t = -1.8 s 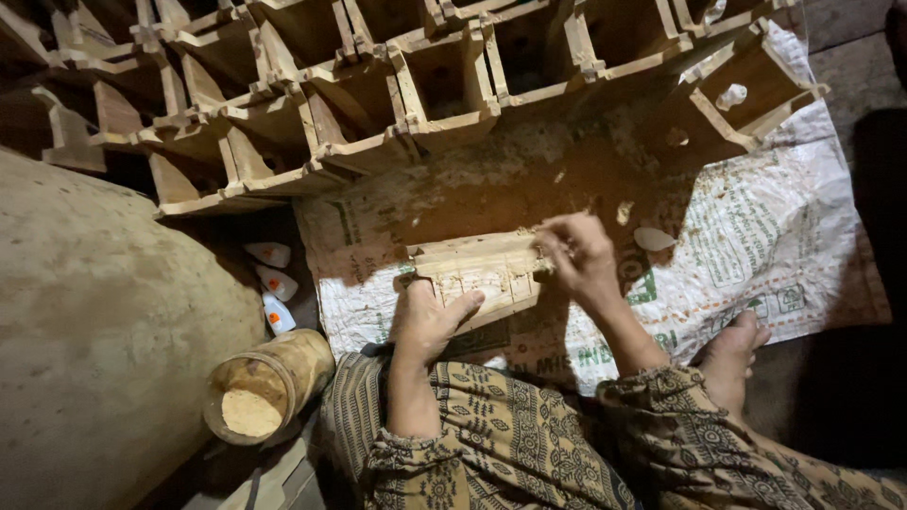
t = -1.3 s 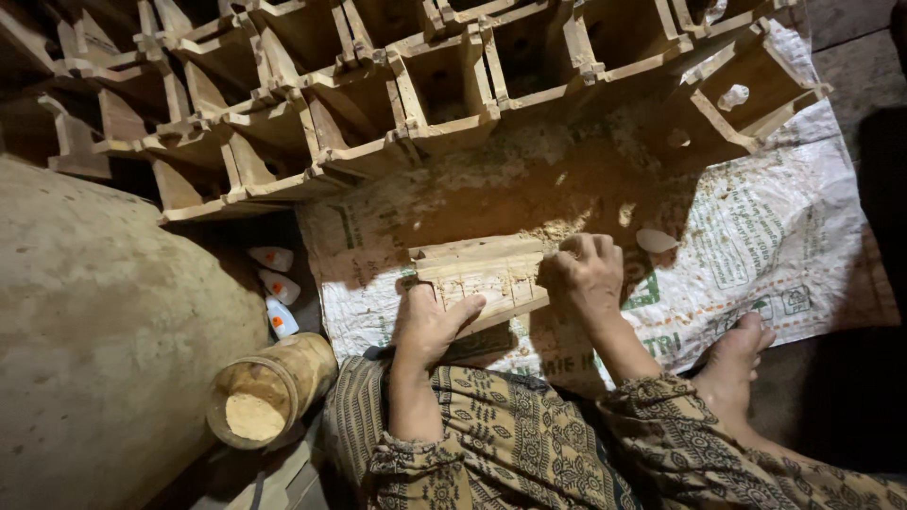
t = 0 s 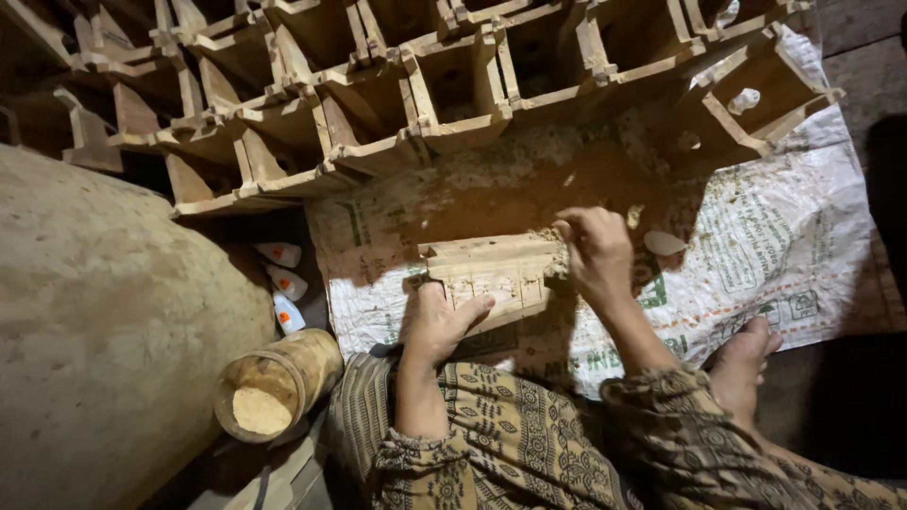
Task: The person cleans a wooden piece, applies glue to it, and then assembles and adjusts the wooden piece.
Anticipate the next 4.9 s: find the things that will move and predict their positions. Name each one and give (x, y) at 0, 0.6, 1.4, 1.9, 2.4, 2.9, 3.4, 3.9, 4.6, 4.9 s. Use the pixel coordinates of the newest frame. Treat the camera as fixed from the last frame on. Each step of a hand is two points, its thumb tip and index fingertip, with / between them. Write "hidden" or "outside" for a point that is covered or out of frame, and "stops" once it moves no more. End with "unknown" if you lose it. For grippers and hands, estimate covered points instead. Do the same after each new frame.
right hand: (560, 227)/(560, 223) (561, 251)/(567, 251) (588, 236)/(586, 228) (564, 260)/(562, 260) (559, 249)/(565, 250) (532, 252)/(537, 238) (551, 229)/(551, 221) (561, 271)/(571, 271) (502, 296)/(506, 260) (492, 300)/(497, 261)

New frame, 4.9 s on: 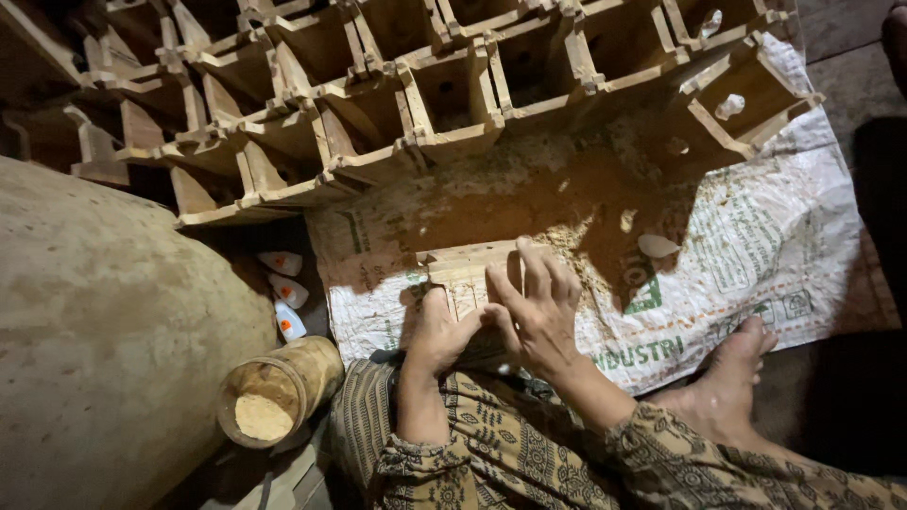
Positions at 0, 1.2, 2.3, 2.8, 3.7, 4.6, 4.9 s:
right hand: (488, 305)/(492, 267) (500, 300)/(500, 271) (560, 273)/(556, 270) (532, 267)/(540, 261) (523, 256)/(533, 232) (566, 254)/(572, 258) (502, 269)/(508, 262)

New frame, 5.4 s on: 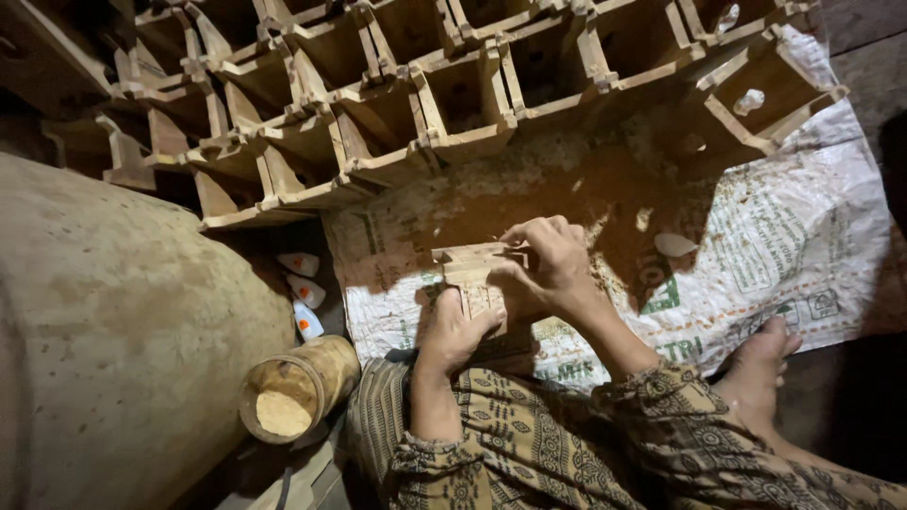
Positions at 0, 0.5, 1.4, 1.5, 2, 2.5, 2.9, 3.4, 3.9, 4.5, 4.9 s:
right hand: (503, 256)/(510, 236) (609, 272)/(604, 262) (502, 291)/(498, 273) (505, 292)/(504, 265) (495, 308)/(491, 273) (474, 317)/(468, 275) (483, 319)/(474, 285) (491, 313)/(484, 276) (518, 308)/(512, 275) (508, 310)/(505, 273) (481, 313)/(473, 272)

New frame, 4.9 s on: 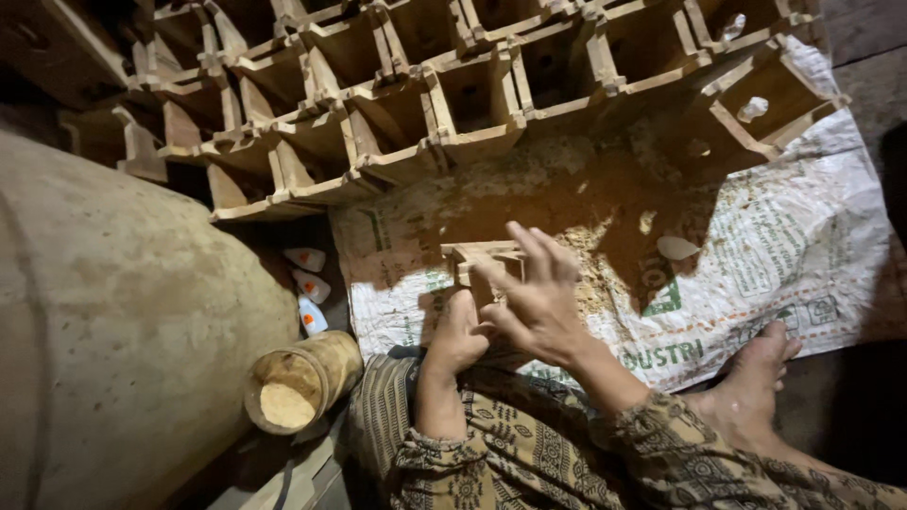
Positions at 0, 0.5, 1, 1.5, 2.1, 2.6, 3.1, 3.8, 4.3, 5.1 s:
right hand: (483, 309)/(476, 269) (589, 270)/(590, 260) (595, 273)/(593, 265) (553, 262)/(566, 249) (547, 259)/(552, 236) (586, 248)/(584, 233) (586, 253)/(596, 255) (533, 260)/(538, 246) (576, 240)/(575, 237) (525, 268)/(516, 263)

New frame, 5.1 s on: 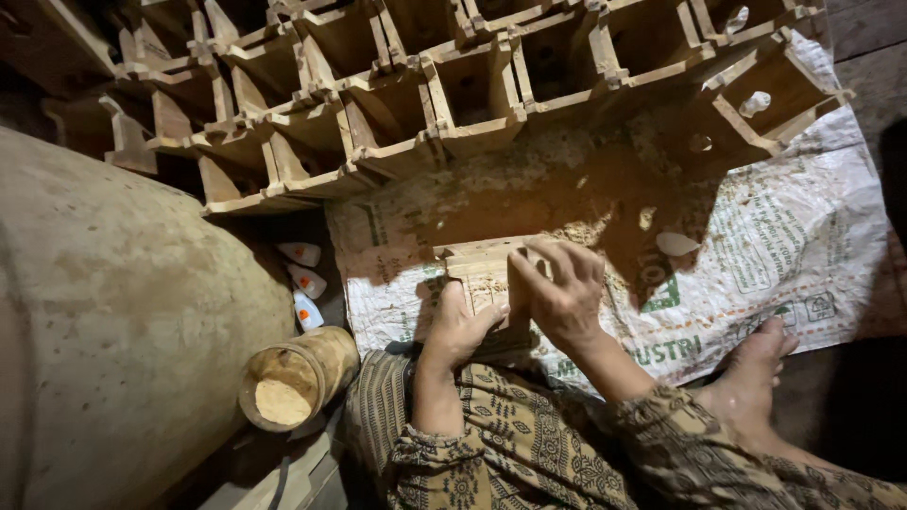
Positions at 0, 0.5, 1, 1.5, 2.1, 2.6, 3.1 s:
carved wooden box piece: (497, 280) (503, 278) (501, 280) (502, 285) (527, 293) stops
left hand: (497, 309)/(476, 305) (499, 308)/(476, 306) (508, 305)/(487, 301) (501, 305)/(474, 292) (531, 317)/(504, 303) (533, 316)/(504, 305) (530, 312)/(491, 323)
right hand: (527, 264)/(518, 259) (545, 275)/(528, 268) (518, 286)/(506, 261) (708, 270)/(722, 249) (666, 261)/(708, 227) (659, 256)/(693, 227) (659, 256)/(678, 233)

